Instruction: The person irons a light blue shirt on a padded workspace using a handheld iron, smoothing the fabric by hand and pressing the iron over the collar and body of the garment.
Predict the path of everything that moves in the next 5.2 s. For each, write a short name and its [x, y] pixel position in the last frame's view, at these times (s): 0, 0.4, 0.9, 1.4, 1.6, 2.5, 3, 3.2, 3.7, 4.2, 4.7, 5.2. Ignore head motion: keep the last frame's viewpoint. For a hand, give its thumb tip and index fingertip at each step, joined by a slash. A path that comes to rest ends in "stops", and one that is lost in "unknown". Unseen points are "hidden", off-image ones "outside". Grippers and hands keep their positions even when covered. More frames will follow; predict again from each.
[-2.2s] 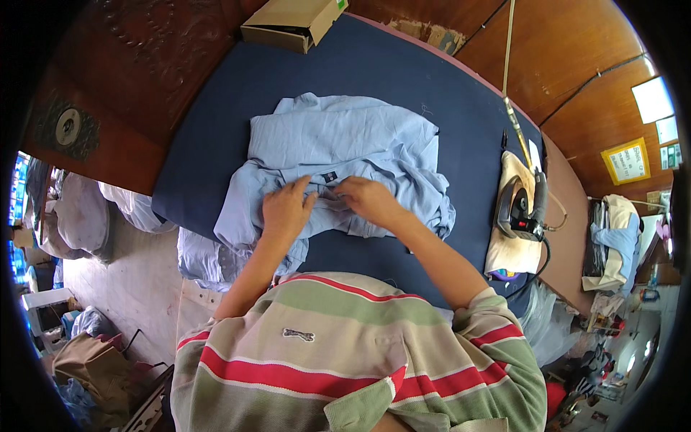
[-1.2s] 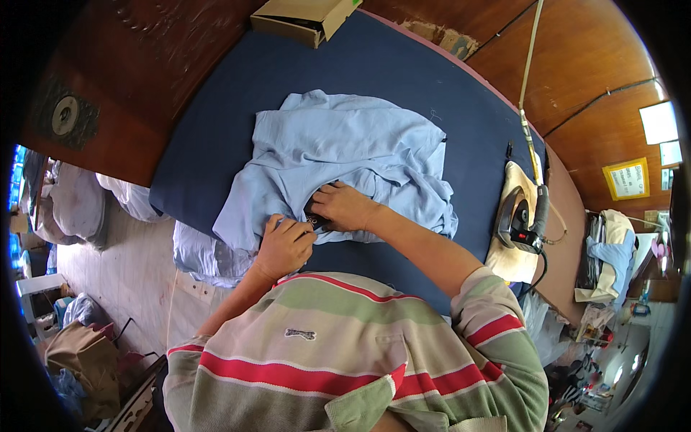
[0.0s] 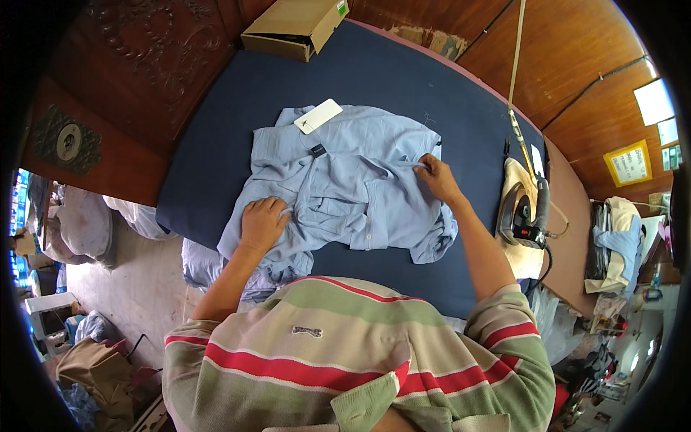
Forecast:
light blue shirt: [340, 184] [349, 181] [394, 2] [435, 63] [388, 106] [372, 167] [346, 201] [347, 232] [358, 218] [359, 212] [357, 222] [362, 221]
left hand: [288, 212]/[282, 205] [228, 160]/[233, 163] unknown
right hand: [417, 169]/[419, 165] [454, 137]/[454, 132] unknown

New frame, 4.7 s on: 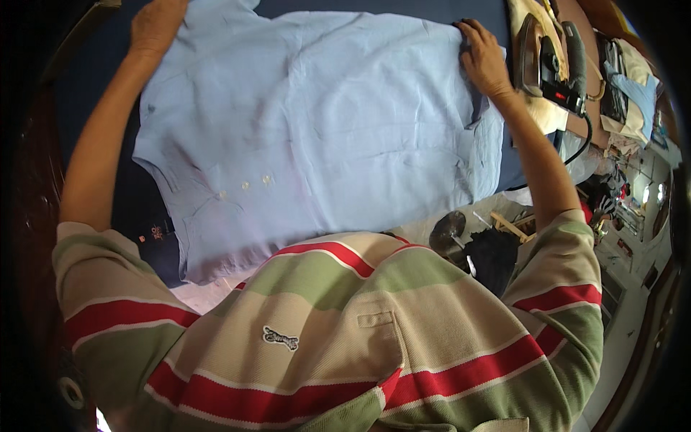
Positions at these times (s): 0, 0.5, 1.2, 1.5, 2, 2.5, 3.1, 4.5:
light blue shirt: [318, 135] [325, 135] [304, 100] [315, 97] [321, 91] [312, 83] [295, 90] [350, 76]
right hand: [465, 47]/[458, 21] outside [441, 57]/[439, 40] [452, 68]/[455, 64] [489, 32]/[489, 36] outside outside [467, 197]/[467, 191]

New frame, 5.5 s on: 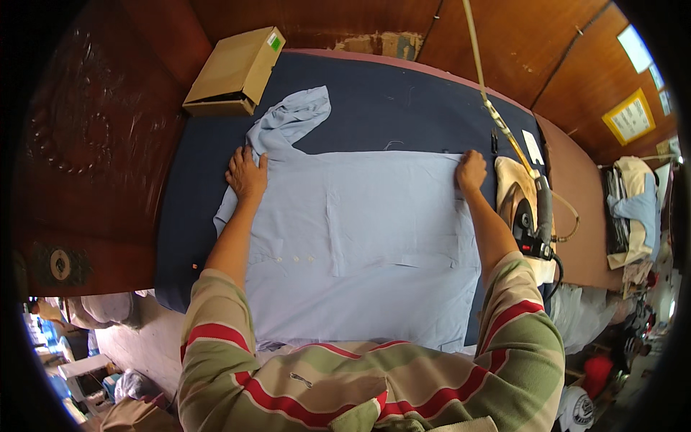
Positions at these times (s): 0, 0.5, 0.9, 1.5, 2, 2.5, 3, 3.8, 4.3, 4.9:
steam iron with gray handle: [531, 225] [531, 225] [531, 225] [531, 225] [531, 225] [531, 225] [531, 225] [531, 225] [528, 227] [409, 186]
left hand: [262, 153]/[242, 142] [337, 280]/[335, 263] [336, 286]/[335, 283] [300, 161]/[294, 155] [235, 195]/[226, 191] [226, 192]/[219, 184] [306, 160]/[304, 157] [324, 207]/[314, 179] [399, 284]/[407, 253] [322, 167]/[320, 148]
right hand: [462, 156]/[469, 154] [467, 157]/[473, 155] [467, 155]/[476, 152] [470, 155]/[475, 156] [454, 174]/[459, 160] [451, 194]/[460, 174] [442, 176]/[454, 158] [450, 215]/[463, 193] [536, 207]/[546, 202] [396, 173]/[410, 156]

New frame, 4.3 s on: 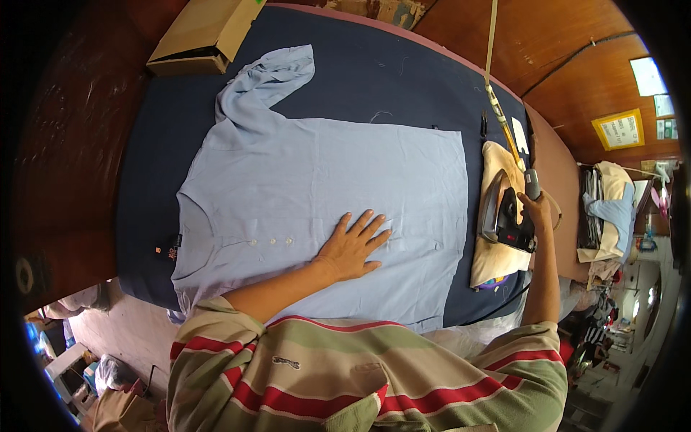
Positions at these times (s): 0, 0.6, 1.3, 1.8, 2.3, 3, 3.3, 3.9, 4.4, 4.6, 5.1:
light blue shirt: [329, 216] [330, 220] [329, 225] [325, 222] [317, 233] [315, 235] [317, 235] [321, 227] stops
steam iron with gray handle: [510, 214] [402, 166] [331, 142] [286, 169] [219, 177] [197, 192] [228, 229] [208, 183] [257, 202] [253, 189] [221, 179]
left hand: [379, 264]/[388, 231] [300, 133]/[298, 112] [271, 123]/[271, 110] [209, 147]/[200, 146] [186, 184]/[179, 175] [182, 188]/[182, 188] [186, 186]/[184, 186] [180, 182]/[181, 180] [216, 130]/[213, 129] [210, 135]/[212, 126] [197, 178]/[189, 177]
right hand: [520, 195]/[529, 192] [386, 148]/[401, 130] [310, 117]/[331, 109] [272, 154]/[291, 135] [194, 150]/[216, 137] [179, 171]/[201, 150] [226, 206]/[251, 179] [193, 149]/[218, 133] [260, 171]/[282, 154] [250, 156]/[271, 145] [205, 150]/[228, 136]

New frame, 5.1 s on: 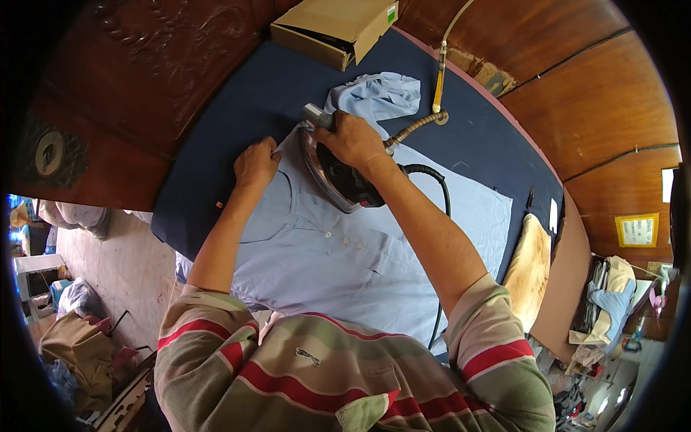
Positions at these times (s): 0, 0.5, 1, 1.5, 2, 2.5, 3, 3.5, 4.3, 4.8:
light blue shirt: [373, 243] [372, 241] [367, 252] [376, 253] [380, 246] [385, 245] [387, 250] [391, 243] [383, 249] [403, 252]
steam iron with gray handle: [338, 167] [326, 165] [354, 219] [393, 231] [473, 238] [424, 172] [472, 233] [495, 239] [482, 208] [497, 244]
left hand: [281, 154]/[272, 150] [271, 156]/[267, 153] [275, 154]/[270, 152] [267, 148]/[261, 147] [310, 141]/[316, 125] [358, 142]/[369, 121] [357, 140]/[369, 120] [359, 154]/[369, 130] [354, 153]/[366, 129] [425, 256]/[437, 235]
right hand: [317, 133]/[336, 131] [302, 126]/[320, 119] [331, 204]/[345, 187] [372, 235]/[381, 212] [474, 217]/[482, 212] [411, 139]/[423, 141] [468, 224]/[476, 212] [500, 220]/[506, 218] [480, 183]/[485, 180] [500, 224]/[504, 216]

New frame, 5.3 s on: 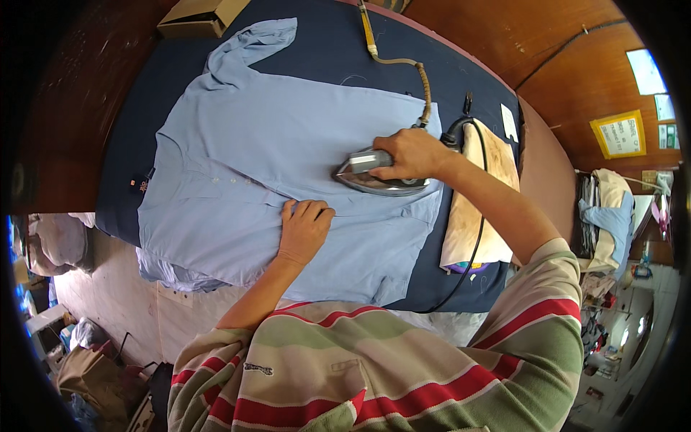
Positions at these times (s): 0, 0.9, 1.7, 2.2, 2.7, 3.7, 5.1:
steam iron with gray handle: [383, 175] [355, 157] [229, 151] [415, 156] [435, 123] [490, 171] [502, 181]
left hand: [328, 219]/[330, 215] [330, 219]/[333, 214] [190, 162]/[184, 155] [184, 163]/[180, 155] [178, 167]/[174, 157] [252, 91]/[256, 68] [236, 94]/[231, 66]
right hand: [375, 174]/[382, 155] [341, 137]/[359, 126] [205, 155]/[224, 135] [411, 143]/[418, 133] [422, 96]/[431, 94] [493, 150]/[506, 135] [393, 193]/[388, 171]

